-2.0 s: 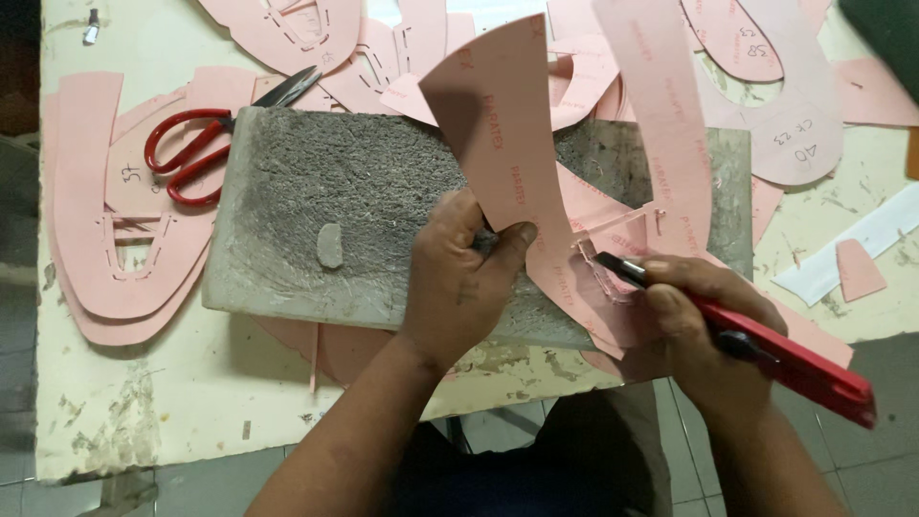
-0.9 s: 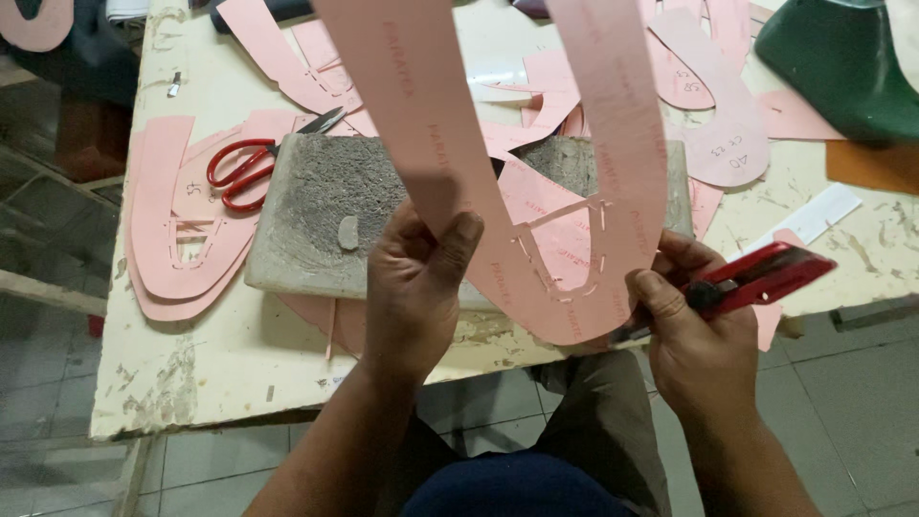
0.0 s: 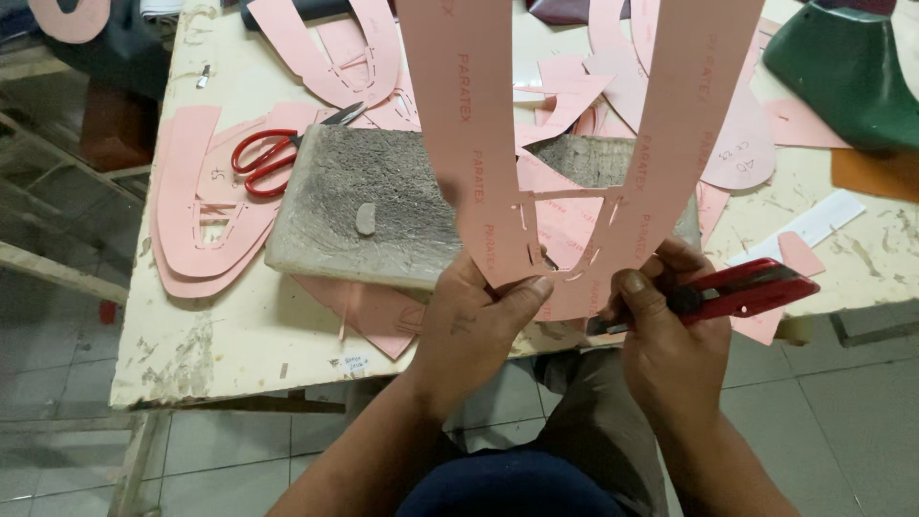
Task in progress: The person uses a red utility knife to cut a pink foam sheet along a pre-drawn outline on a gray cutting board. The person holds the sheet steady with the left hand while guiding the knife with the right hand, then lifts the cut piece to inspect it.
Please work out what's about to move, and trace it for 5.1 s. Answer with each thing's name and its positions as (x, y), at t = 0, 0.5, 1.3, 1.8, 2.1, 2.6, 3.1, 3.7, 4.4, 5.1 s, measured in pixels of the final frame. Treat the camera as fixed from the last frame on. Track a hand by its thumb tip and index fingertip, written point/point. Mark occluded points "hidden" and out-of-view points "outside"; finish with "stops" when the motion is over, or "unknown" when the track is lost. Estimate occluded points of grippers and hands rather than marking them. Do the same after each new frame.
red utility knife: (714, 296) (698, 285) (697, 320) (734, 343) (748, 311) (761, 308) (666, 327) (631, 318) (629, 327) (556, 366)
pink U-shaped pattern piece: (503, 230) (506, 222) (498, 235) (549, 232) (522, 273) (565, 184) (568, 186) (577, 181) (566, 178) (589, 176)
left hand: (543, 284)/(543, 257) (522, 279)/(526, 258) (515, 238)/(506, 224) (562, 245)/(556, 223) (497, 223)/(504, 220) (548, 374)/(534, 374) (528, 335)/(531, 291) (557, 330)/(563, 286) (562, 328)/(563, 286) (569, 375)/(578, 345)
right hand: (635, 277)/(653, 238) (623, 278)/(629, 248) (613, 308)/(614, 292) (653, 311)/(656, 300) (680, 310)/(703, 264) (836, 311)/(809, 299) (680, 374)/(698, 328) (640, 364)/(634, 316) (647, 375)/(643, 333) (580, 411)/(573, 389)

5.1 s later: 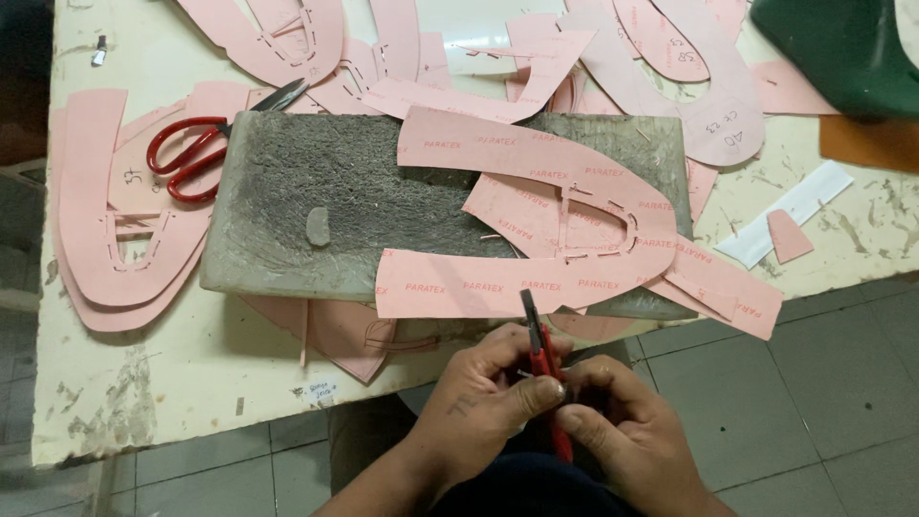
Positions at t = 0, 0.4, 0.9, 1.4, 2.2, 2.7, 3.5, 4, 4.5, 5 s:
red utility knife: (544, 371) (550, 363) (559, 364) (574, 372) (619, 303) (616, 305) (614, 304) (622, 298) (649, 278) (654, 308)
pink U-shaped pattern piece: (574, 165) (574, 165) (574, 165) (574, 165) (555, 161) stops
left hand: (560, 387)/(567, 348) (554, 353)/(571, 334) (565, 358)/(580, 341) (586, 391)/(602, 361) (556, 330)/(556, 303) (567, 319)/(571, 288) (570, 324)/(566, 293) (570, 322)/(568, 289) (565, 324)/(568, 290) (520, 347)/(550, 293)
right hand: (570, 413)/(562, 388) (583, 415)/(566, 387) (580, 411)/(576, 373) (597, 391)/(593, 367) (623, 351)/(623, 288) (620, 338)/(619, 290) (618, 344)/(620, 297) (625, 333)/(630, 288) (660, 312)/(662, 273) (669, 303)/(652, 279)

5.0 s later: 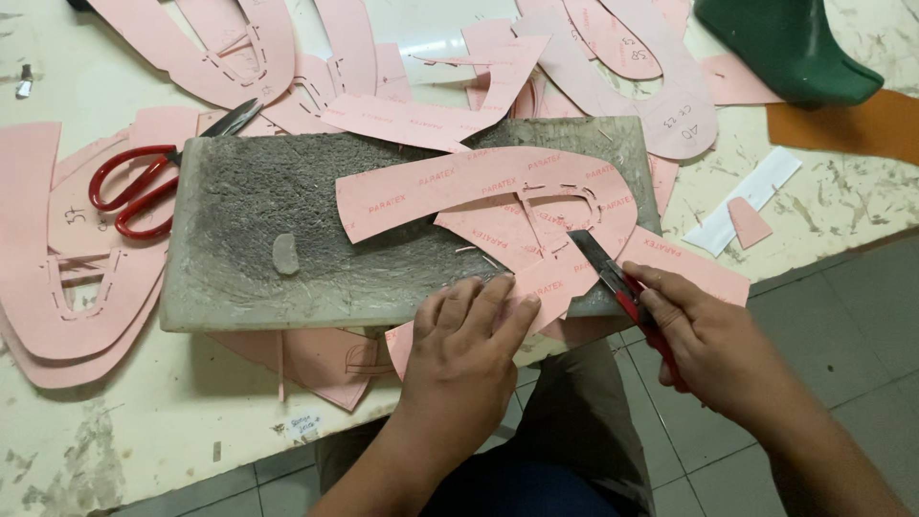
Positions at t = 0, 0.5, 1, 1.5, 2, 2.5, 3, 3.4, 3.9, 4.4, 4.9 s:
red utility knife: (632, 302) (618, 283) (619, 287) (624, 287) (618, 291) (621, 295) (615, 299) (659, 308) (605, 302) (608, 304) (607, 310)
pink U-shaped pattern piece: (520, 167) (524, 166) (525, 166) (514, 186) (513, 185) (517, 184) (516, 184) (510, 183) (505, 187) (515, 192) (517, 192)
left hand: (505, 356)/(531, 299) (504, 346)/(518, 304) (501, 347)/(518, 306) (489, 368)/(512, 311) (525, 353)/(527, 306) (524, 351)/(529, 308) (523, 349)/(529, 307) (532, 352)/(532, 309) (531, 348)/(539, 299) (494, 354)/(505, 306) (534, 349)/(551, 304)
right hand: (646, 296)/(627, 273) (626, 302)/(631, 279) (629, 302)/(630, 277) (633, 316)/(639, 271) (625, 325)/(629, 277) (630, 336)/(636, 290) (613, 329)/(625, 287) (644, 337)/(661, 295) (609, 339)/(602, 298) (612, 342)/(606, 294) (616, 346)/(609, 304)

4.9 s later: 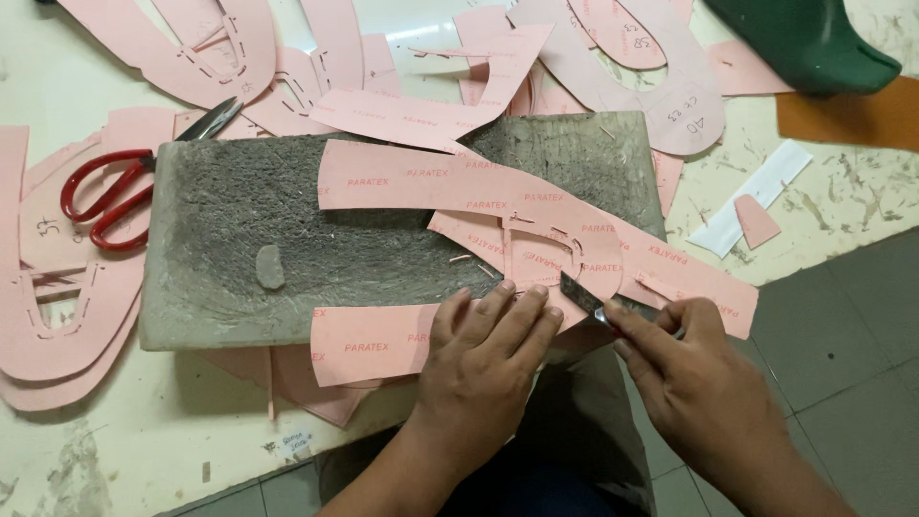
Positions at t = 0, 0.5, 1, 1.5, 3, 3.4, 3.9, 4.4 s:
red utility knife: (609, 313) (608, 308) (611, 303) (658, 276) (602, 304) (607, 287) (600, 313) (582, 311)
pink U-shaped pattern piece: (514, 194) (515, 191) (519, 189) (539, 192) (562, 197) (562, 197) (558, 221) (551, 214)
left hand: (533, 356)/(550, 310) (522, 349)/(549, 311) (515, 345)/(543, 312) (493, 344)/(529, 322) (533, 334)/(536, 313) (531, 333)/(534, 315) (505, 363)/(522, 331) (520, 339)/(530, 321)
right hand: (618, 350)/(611, 306) (617, 348)/(613, 304) (621, 338)/(617, 298) (667, 316)/(670, 274) (612, 337)/(606, 296) (616, 324)/(607, 284) (607, 347)/(593, 303) (600, 351)/(585, 303)

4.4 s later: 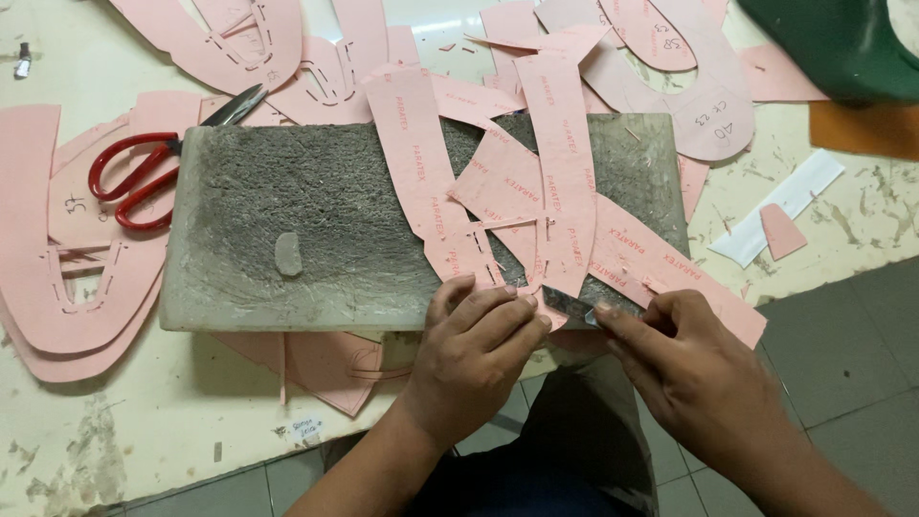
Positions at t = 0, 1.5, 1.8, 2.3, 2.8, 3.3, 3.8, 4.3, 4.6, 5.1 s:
red utility knife: (596, 314) (578, 298) (580, 337) (580, 276) (584, 279) (588, 343) (616, 312) (601, 293) stops
pink U-shaped pattern piece: (570, 215) (571, 215) (573, 215) (579, 225) (578, 224) (580, 226) (583, 251) stops
left hand: (532, 339)/(544, 322) (489, 294)/(482, 253) (488, 295)/(484, 258) (491, 292)/(484, 271) (488, 292)/(484, 269) (491, 290)/(486, 265) (513, 380)/(528, 367) (523, 363)/(546, 344) (523, 368)/(542, 347) (526, 370)/(543, 349)
right hand: (612, 356)/(599, 306) (598, 349)/(573, 297) (605, 374)/(572, 324) (596, 317)/(586, 279) (600, 326)/(581, 276) (603, 386)/(585, 330) (618, 358)/(600, 309) (606, 326)/(591, 286) stops

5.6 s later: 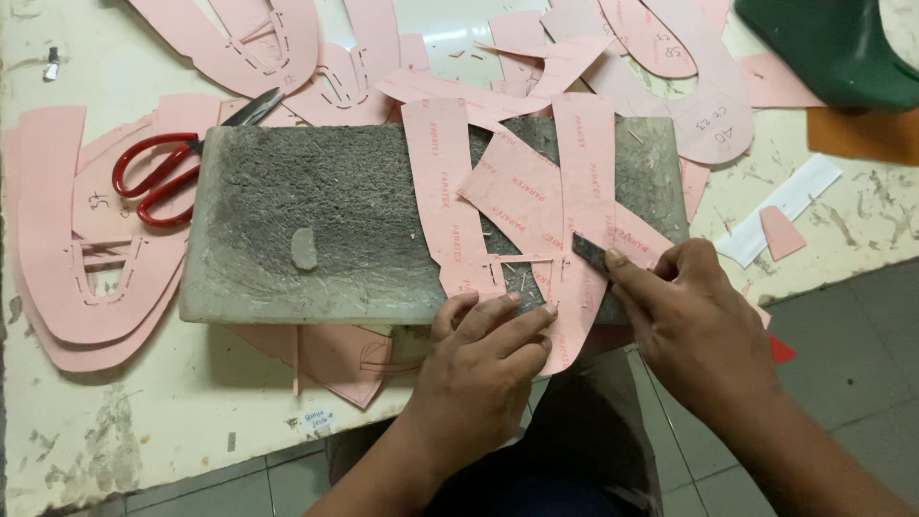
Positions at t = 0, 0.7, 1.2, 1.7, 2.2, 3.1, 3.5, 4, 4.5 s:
red utility knife: (615, 267) (582, 262) (578, 258) (577, 271) (580, 286) (640, 278) (619, 317) (622, 315) (623, 306)
pink U-shaped pattern piece: (587, 223) (581, 235) (575, 234) (573, 244) (573, 254) (570, 269) (585, 271) stops
left hand: (529, 366)/(546, 349) (500, 361)/(500, 315) (506, 364)/(498, 322) (510, 365)/(497, 326) (505, 366)/(483, 333) (510, 357)/(506, 318) (543, 359)/(542, 315) (538, 362)/(540, 320) (535, 362)/(537, 320)
right hand: (623, 299)/(617, 266) (597, 280)/(578, 247) (592, 280)/(575, 251) (588, 293)/(570, 263) (595, 305)/(575, 273) (648, 295)/(639, 268) (628, 351)/(586, 309) (614, 346)/(591, 301) (616, 339)/(598, 296)

